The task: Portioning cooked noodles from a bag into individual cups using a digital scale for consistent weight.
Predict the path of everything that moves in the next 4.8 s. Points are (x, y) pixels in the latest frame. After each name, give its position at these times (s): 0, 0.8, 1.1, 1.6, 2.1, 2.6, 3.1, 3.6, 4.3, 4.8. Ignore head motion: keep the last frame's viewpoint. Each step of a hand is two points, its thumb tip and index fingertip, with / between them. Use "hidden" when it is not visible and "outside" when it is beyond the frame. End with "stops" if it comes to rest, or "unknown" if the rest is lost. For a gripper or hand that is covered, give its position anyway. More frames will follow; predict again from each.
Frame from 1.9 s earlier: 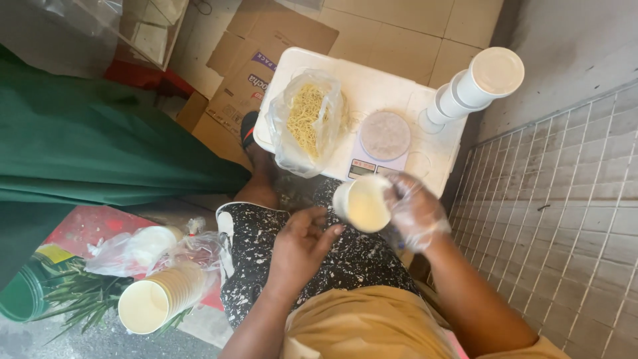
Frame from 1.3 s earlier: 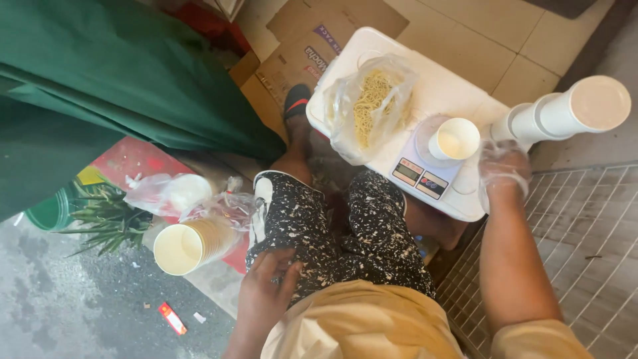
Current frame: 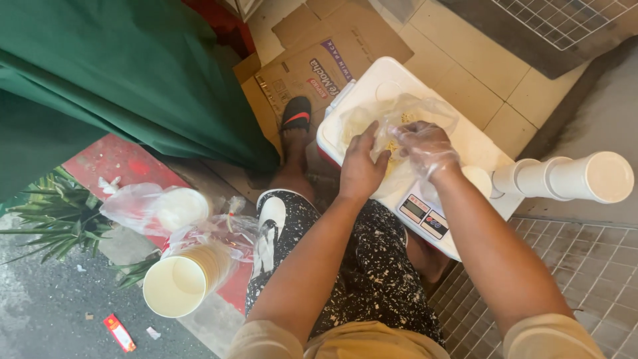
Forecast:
large handful of noodles: hidden hidden hidden (398, 135) (430, 114) (473, 94) (487, 87) (488, 93) (511, 97) (573, 92)
left hand: (388, 154)/(376, 122) (371, 148)/(360, 143) (362, 141)/(353, 145) (366, 143)/(362, 145) (374, 151)/(344, 135) (329, 238)/(307, 201) (323, 233)/(306, 213) stops
right hand: (393, 129)/(396, 134) (392, 148)/(392, 150) (399, 143)/(397, 142) (417, 137)/(398, 122) (444, 108)/(442, 100) (481, 88)/(502, 64) (520, 75)/(531, 54) (509, 82)/(525, 65) (532, 88)/(552, 57) outside

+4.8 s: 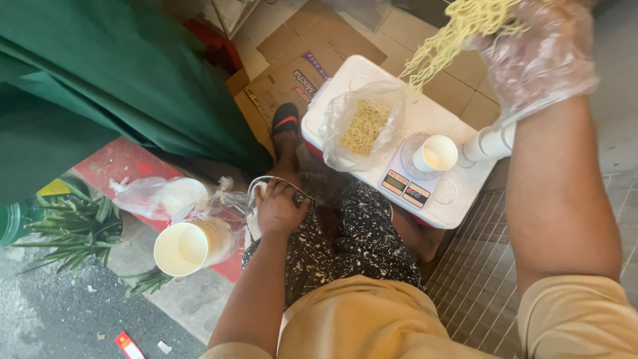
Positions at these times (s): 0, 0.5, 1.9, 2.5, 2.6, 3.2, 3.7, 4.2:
large handful of noodles: (461, 30) (531, 74) (437, 154) stops
right hand: (547, 2)/outside (589, 58)/(564, 52) (427, 120)/(427, 117) (357, 106)/(360, 102) (364, 111)/(360, 107) (422, 84)/(426, 74) (481, 128)/(485, 121) (463, 148)/(458, 145)

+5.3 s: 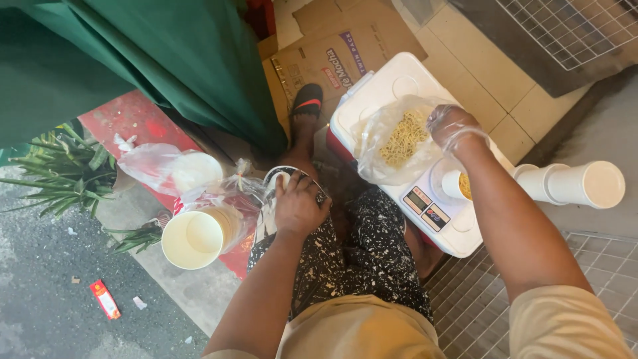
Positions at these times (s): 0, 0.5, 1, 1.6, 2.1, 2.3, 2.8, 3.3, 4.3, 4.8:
small clump of noodles: hidden hidden (416, 123) (522, 96) (616, 156) (579, 169) (476, 181) hidden hidden hidden
right hand: (435, 122)/(432, 125) (404, 144)/(406, 135) (430, 119)/(428, 112) (545, 98)/(544, 81) outside (591, 182)/(605, 165) (494, 183)/(489, 175) (517, 183)/(518, 174) (476, 186)/(477, 185) (530, 179)/(526, 183)

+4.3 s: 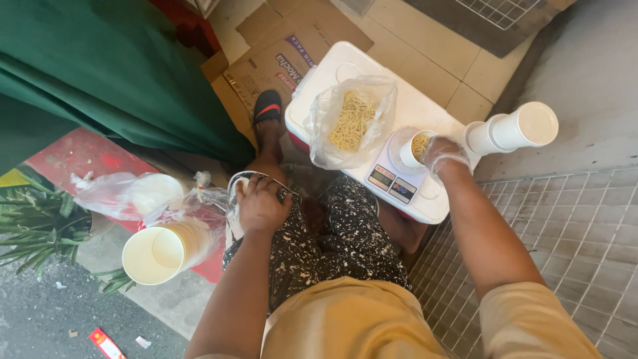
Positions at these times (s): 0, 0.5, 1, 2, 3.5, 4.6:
white paper cup: (418, 150) (418, 150) (418, 150) (418, 150) (418, 150) (459, 182)
left hand: (291, 194)/(280, 187) (290, 195)/(280, 187) (291, 194)/(281, 184) (291, 194)/(279, 187) (289, 195)/(278, 186) (301, 241)/(296, 228)
right hand: (428, 151)/(430, 150) (470, 132)/(470, 137) (509, 109)/(506, 106) (426, 175)/(432, 158) (400, 123)/(399, 119) (461, 221)/(470, 220)

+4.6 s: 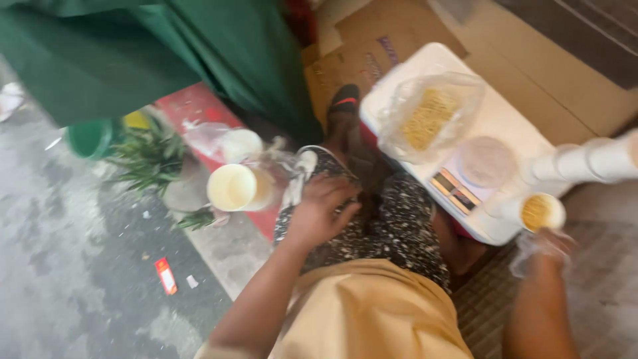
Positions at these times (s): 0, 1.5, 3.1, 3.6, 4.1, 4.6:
white paper cup: hidden (366, 217) (501, 158) stops
large handful of noodles: hidden hidden hidden hidden (443, 104) (477, 75)
left hand: (357, 202)/(356, 190) (333, 222)/(326, 204) (328, 217)/(325, 212) stops
right hand: (528, 254)/(540, 256) (409, 226)/(399, 222) (426, 202)/(442, 170) (438, 147)/(425, 120) (452, 105)/(454, 97) (498, 72)/(495, 60)

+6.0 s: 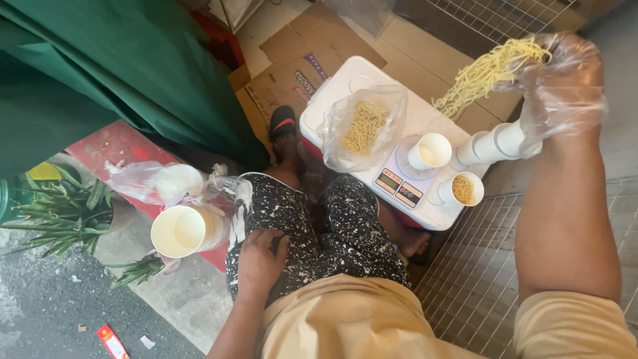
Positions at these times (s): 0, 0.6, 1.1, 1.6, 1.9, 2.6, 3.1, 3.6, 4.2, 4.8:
large handful of noodles: (488, 72) (436, 146) (428, 152) stops
few noodle strands: hidden hidden hidden hidden hidden hidden (395, 92) (449, 71) (553, 74) (463, 127)
right hand: (522, 65)/(528, 45) (444, 146)/(449, 140) (463, 136)/(456, 134) (463, 137)/(460, 133) (436, 131)/(434, 127) (375, 133)/(377, 135) (411, 96)/(405, 96) (463, 63)/(469, 53) (574, 83)/(596, 92) (470, 128)/(478, 122)

